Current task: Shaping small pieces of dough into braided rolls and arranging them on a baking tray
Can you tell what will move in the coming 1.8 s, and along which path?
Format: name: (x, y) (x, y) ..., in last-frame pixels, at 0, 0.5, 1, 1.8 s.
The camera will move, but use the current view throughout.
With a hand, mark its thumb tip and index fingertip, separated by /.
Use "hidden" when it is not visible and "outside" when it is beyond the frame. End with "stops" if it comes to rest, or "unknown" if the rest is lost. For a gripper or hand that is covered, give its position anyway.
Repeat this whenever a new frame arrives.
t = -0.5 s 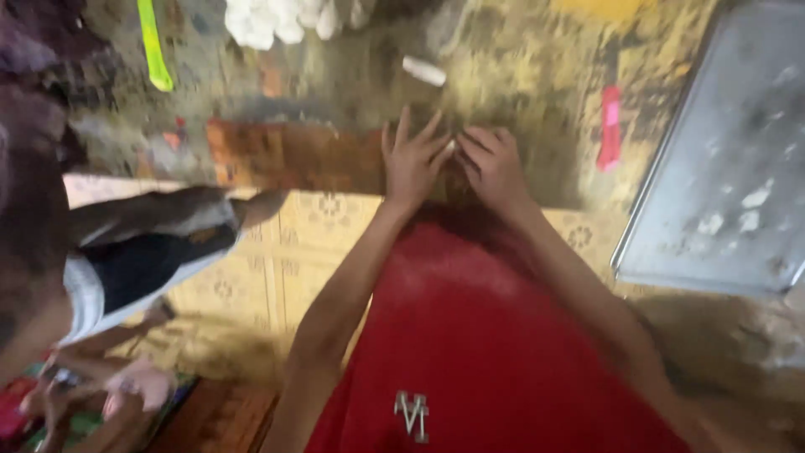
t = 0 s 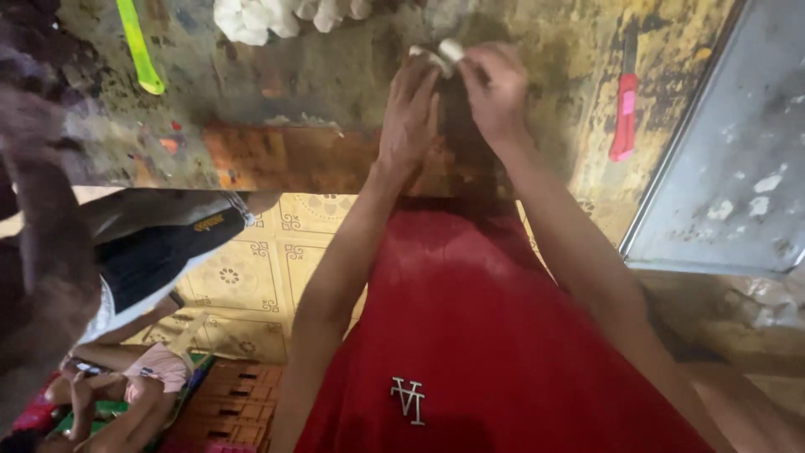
small white dough piece: hidden hidden outside (460, 127)
left hand: (430, 92)/(436, 68) outside outside (461, 135)/(462, 126)
right hand: (461, 63)/(462, 57) (481, 46)/(480, 38) outside (469, 154)/(472, 127)

